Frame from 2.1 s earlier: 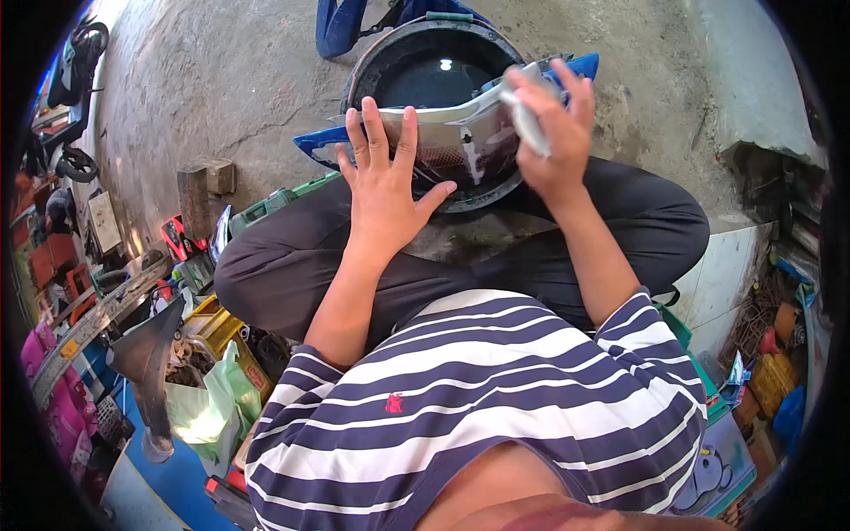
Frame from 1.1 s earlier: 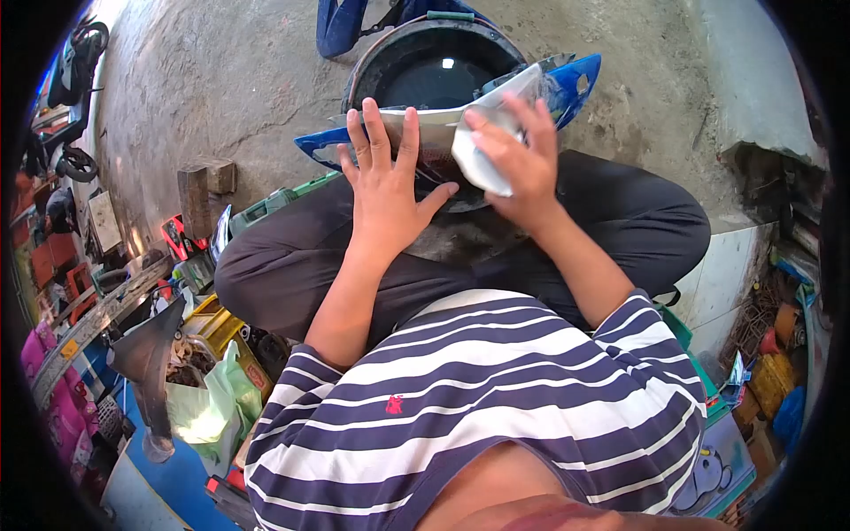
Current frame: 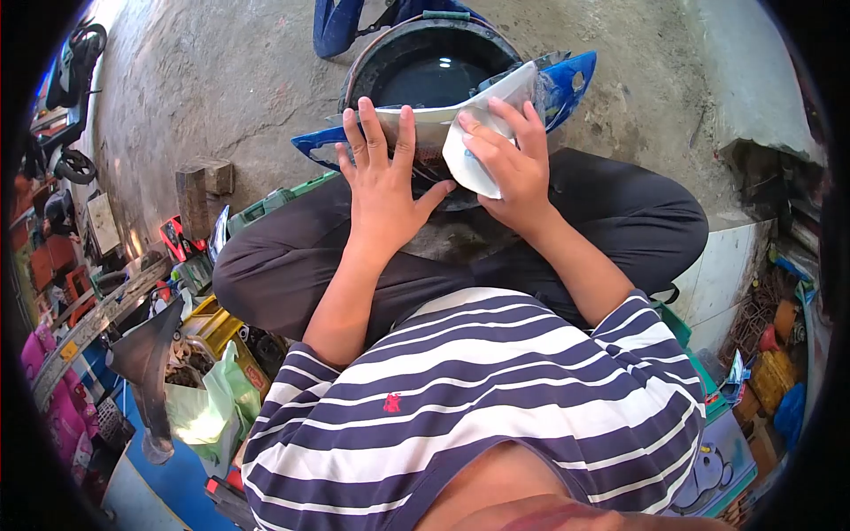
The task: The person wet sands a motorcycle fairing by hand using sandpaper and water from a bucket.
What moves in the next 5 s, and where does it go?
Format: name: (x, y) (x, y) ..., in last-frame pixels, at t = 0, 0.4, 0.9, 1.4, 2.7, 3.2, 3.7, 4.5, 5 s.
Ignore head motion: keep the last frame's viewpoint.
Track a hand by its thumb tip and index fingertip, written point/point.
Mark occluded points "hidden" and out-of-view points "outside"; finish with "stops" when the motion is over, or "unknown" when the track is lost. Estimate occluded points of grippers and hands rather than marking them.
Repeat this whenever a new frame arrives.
folded white-grey sandpaper: (470, 158) (475, 151) (516, 129) (533, 116) (462, 163) (542, 111) (482, 140) (485, 138) (480, 147)
right hand: (472, 168)/(466, 143) (479, 162)/(474, 137) (514, 128)/(511, 103) (527, 119)/(526, 90) (467, 167)/(460, 146) (528, 104)/(525, 79) (487, 146)/(479, 120) (489, 147)/(481, 120) (482, 152)/(476, 126)

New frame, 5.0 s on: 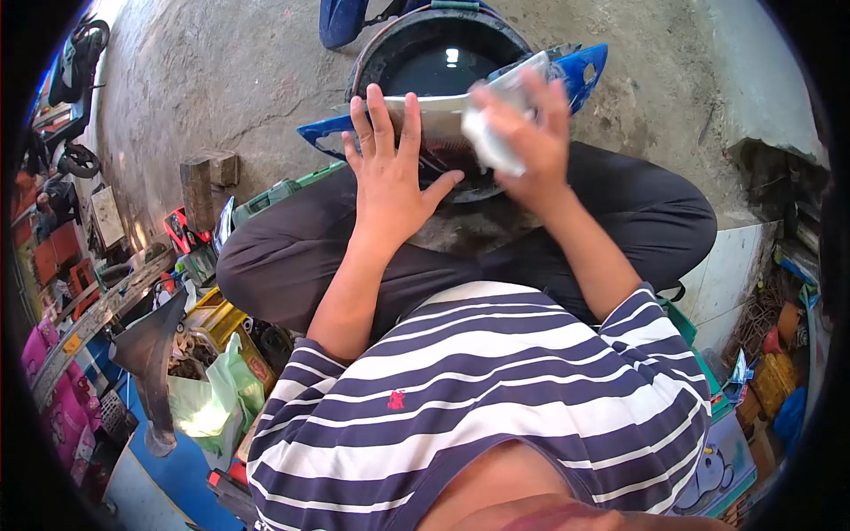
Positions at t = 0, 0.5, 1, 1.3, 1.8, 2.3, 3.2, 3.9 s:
folded white-grey sandpaper: (490, 138) (548, 103) (498, 130) (529, 108) (488, 136) (544, 98) (500, 125) (524, 112)
right hand: (492, 143)/(487, 116) (533, 102)/(531, 79) (502, 138)/(495, 110) (523, 111)/(523, 83) (496, 149)/(482, 119) (534, 105)/(530, 75) (500, 141)/(499, 106) (518, 116)/(521, 88)

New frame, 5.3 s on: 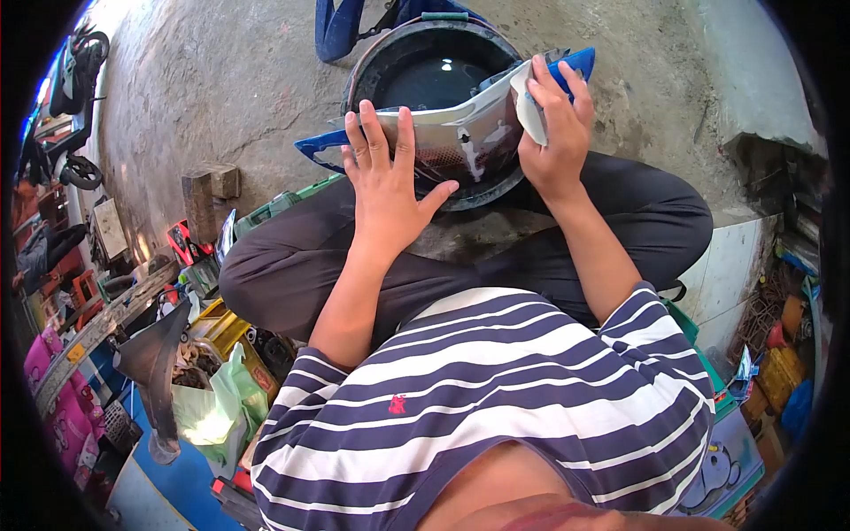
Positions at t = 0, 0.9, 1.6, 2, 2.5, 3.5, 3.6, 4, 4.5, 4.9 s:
folded white-grey sandpaper: (529, 110) (521, 117) (489, 138) (513, 128) (499, 132) (525, 120) (483, 149) (483, 149) (534, 119) (532, 114)
right hand: (530, 116)/(529, 84) (517, 123)/(517, 96) (494, 142)/(490, 117) (513, 132)/(508, 106) (501, 142)/(500, 116) (524, 132)/(523, 97) (493, 162)/(487, 131) (489, 156)/(483, 132) (522, 119)/(523, 89) (526, 118)/(527, 92)

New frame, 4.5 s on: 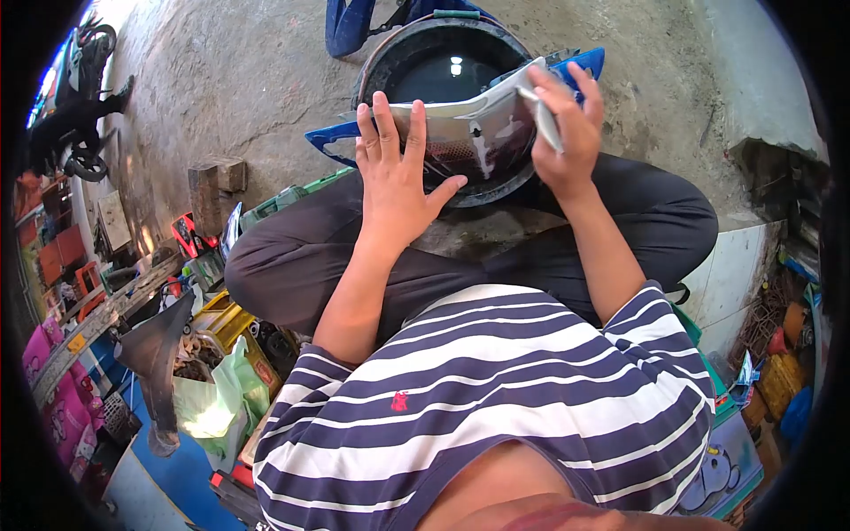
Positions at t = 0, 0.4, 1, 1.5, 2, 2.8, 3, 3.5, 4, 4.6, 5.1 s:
folded white-grey sandpaper: (545, 117) (543, 112) (516, 128) (558, 108) (500, 137) (501, 138) (524, 123) (495, 143) (532, 123) (488, 148) (510, 133)
right hand: (533, 117)/(535, 87) (537, 116)/(539, 89) (519, 130)/(515, 107) (541, 104)/(542, 83) (505, 149)/(499, 120) (501, 146)/(498, 120) (520, 126)/(519, 103) (495, 154)/(493, 128) (525, 129)/(527, 100) (496, 161)/(485, 134) (516, 136)/(514, 109)

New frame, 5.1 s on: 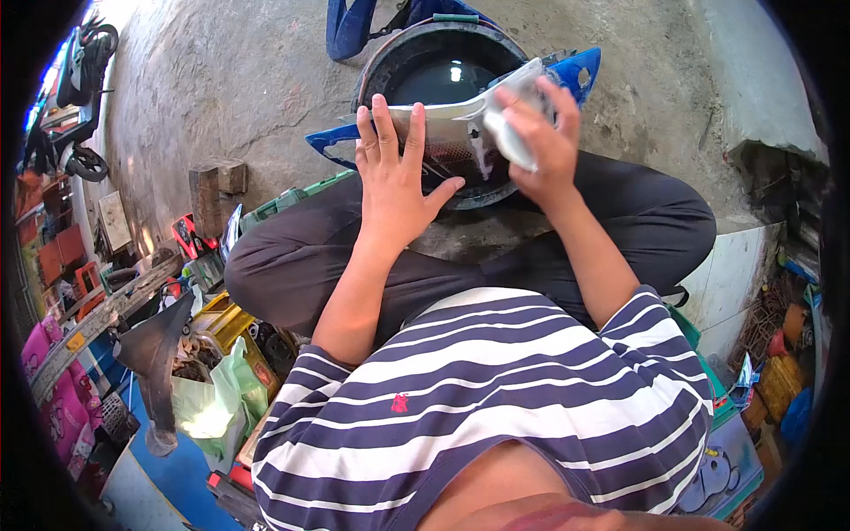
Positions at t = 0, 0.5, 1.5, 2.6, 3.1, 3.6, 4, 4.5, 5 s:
folded white-grey sandpaper: (507, 135) (537, 119) (486, 149) (482, 150) (534, 118) (503, 137) (501, 139) (481, 152) (514, 133)
right hand: (513, 139)/(511, 112) (523, 125)/(529, 99) (494, 156)/(485, 133) (489, 160)/(480, 138) (524, 118)/(524, 94) (506, 142)/(503, 118) (500, 144)/(498, 121) (486, 160)/(480, 138) (507, 132)/(509, 112)

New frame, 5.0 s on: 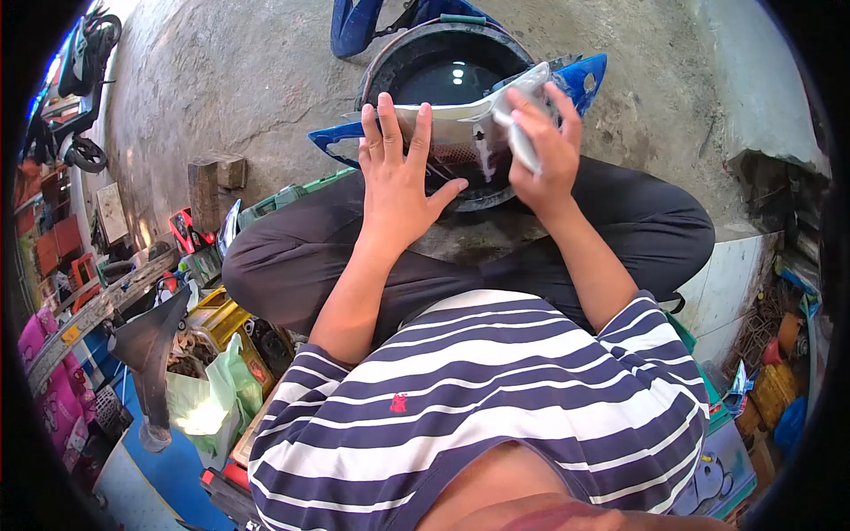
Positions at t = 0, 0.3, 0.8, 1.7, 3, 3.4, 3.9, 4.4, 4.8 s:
folded white-grey sandpaper: (519, 137) (490, 155) (509, 144) (532, 127) (492, 148) (496, 148) (545, 122) (510, 138) (501, 142)
right hand: (512, 136)/(515, 115) (492, 165)/(487, 141) (504, 144)/(505, 125) (524, 124)/(525, 107) (504, 159)/(497, 133) (501, 161)/(496, 136) (532, 124)/(534, 101) (511, 146)/(511, 121) (505, 153)/(502, 130)

